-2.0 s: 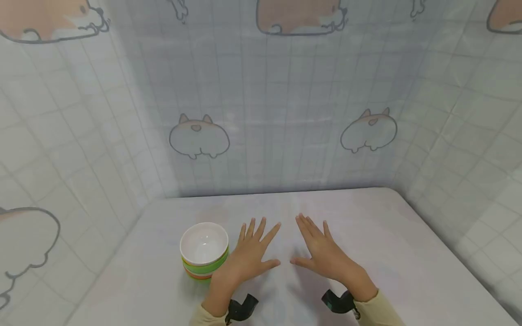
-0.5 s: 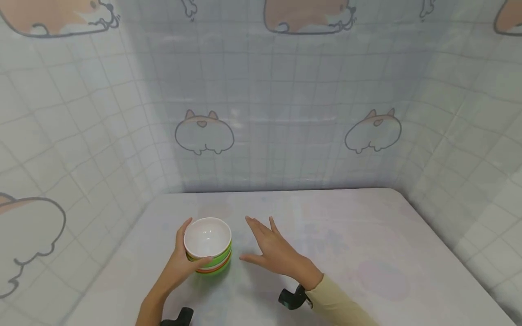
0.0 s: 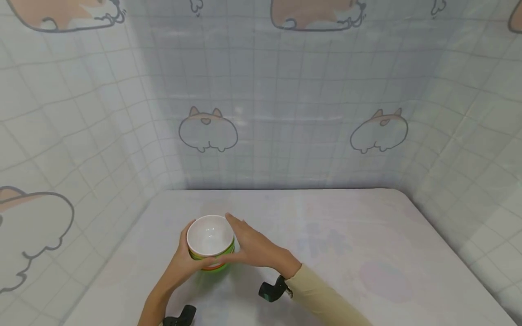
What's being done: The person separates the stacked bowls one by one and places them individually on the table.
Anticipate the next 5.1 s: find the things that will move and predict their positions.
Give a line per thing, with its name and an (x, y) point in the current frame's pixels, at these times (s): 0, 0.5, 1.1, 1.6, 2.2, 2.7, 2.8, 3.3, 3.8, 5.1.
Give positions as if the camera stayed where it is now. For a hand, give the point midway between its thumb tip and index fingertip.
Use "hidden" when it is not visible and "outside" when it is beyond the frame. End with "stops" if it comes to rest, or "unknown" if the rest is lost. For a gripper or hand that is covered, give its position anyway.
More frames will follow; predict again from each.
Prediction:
white plastic bowl: (210, 235) (209, 234) (207, 235) (208, 232) (229, 217) (258, 222) (262, 223) (270, 229) (277, 231) (281, 238)
right hand: (213, 238) (205, 239) (202, 240) (205, 234) (221, 221) (253, 225) (257, 226) (265, 231) (270, 236) (276, 242)

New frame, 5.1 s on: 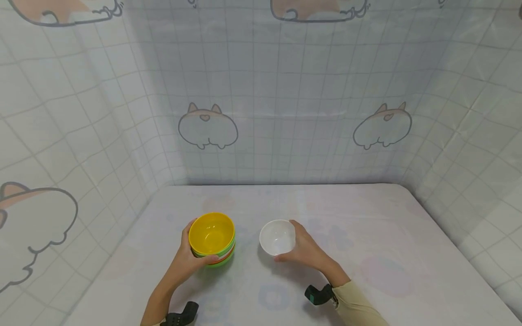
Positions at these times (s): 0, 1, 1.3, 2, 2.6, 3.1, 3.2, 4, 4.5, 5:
white plastic bowl: (277, 238) (284, 248) (284, 252) (283, 252) (279, 254) stops
right hand: (274, 242) (277, 245) (277, 245) (280, 245) (278, 237) (265, 234) (258, 233) (225, 235) (214, 236) (210, 235)

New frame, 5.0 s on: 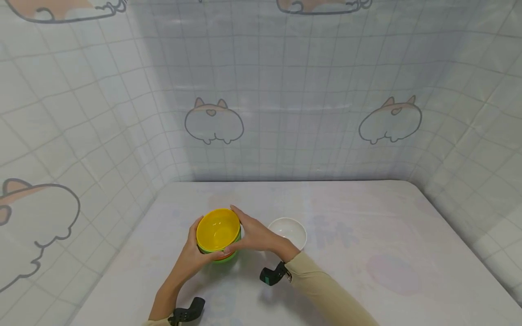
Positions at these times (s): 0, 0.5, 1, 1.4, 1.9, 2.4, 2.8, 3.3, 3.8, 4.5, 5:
yellow plastic bowl: (219, 230) (218, 230) (218, 230) (220, 226) (226, 220) (237, 219) (248, 217) (266, 219) (279, 220) (302, 220) (315, 216)
right hand: (218, 228) (217, 230) (216, 229) (218, 224) (225, 219) (237, 218) (250, 218) (268, 221) (280, 223) (305, 223) (318, 221)

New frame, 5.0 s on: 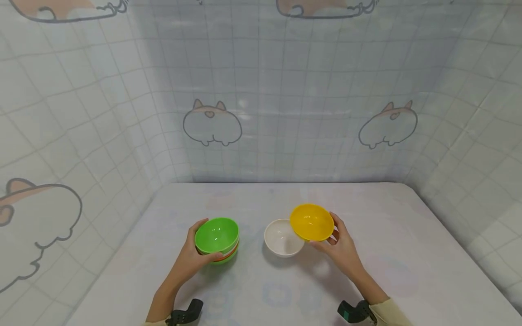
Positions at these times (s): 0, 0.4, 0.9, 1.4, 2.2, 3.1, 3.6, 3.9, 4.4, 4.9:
yellow plastic bowl: (312, 223) (318, 223) (322, 226) (324, 229) (323, 237) (323, 238) (324, 236) stops
right hand: (315, 228) (321, 228) (325, 231) (326, 233) (326, 239) (325, 243) (326, 239) (330, 235) (321, 224) (279, 221)

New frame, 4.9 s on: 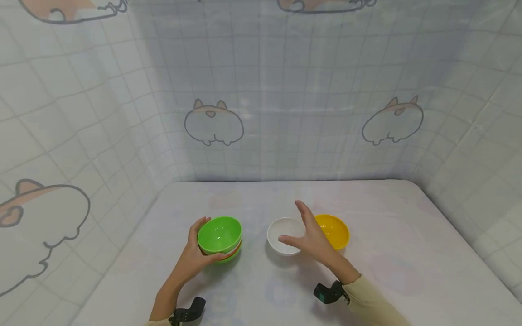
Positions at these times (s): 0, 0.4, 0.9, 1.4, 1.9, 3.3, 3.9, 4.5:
green plastic bowl: (219, 235) (219, 235) (219, 235) (219, 235) (220, 234) (225, 229) (239, 231) (256, 237)
right hand: (283, 219) (253, 221) (231, 229) (223, 232) (217, 233) (222, 226) (235, 230) (253, 237)

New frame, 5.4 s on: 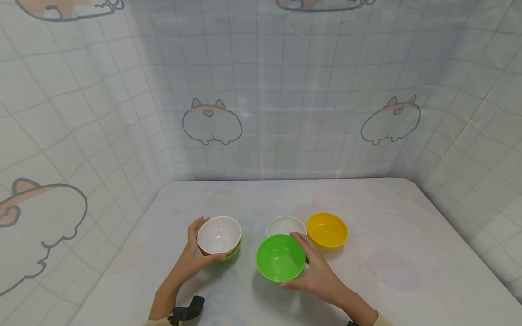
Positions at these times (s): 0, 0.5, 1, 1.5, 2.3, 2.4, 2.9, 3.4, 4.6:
green plastic bowl: (281, 258) (284, 268) (284, 274) (284, 278) (284, 282) (284, 282) (282, 284) (283, 289) (292, 275)
right hand: (278, 260) (282, 270) (282, 277) (280, 280) (279, 285) (279, 285) (279, 288) (279, 293) (266, 232)

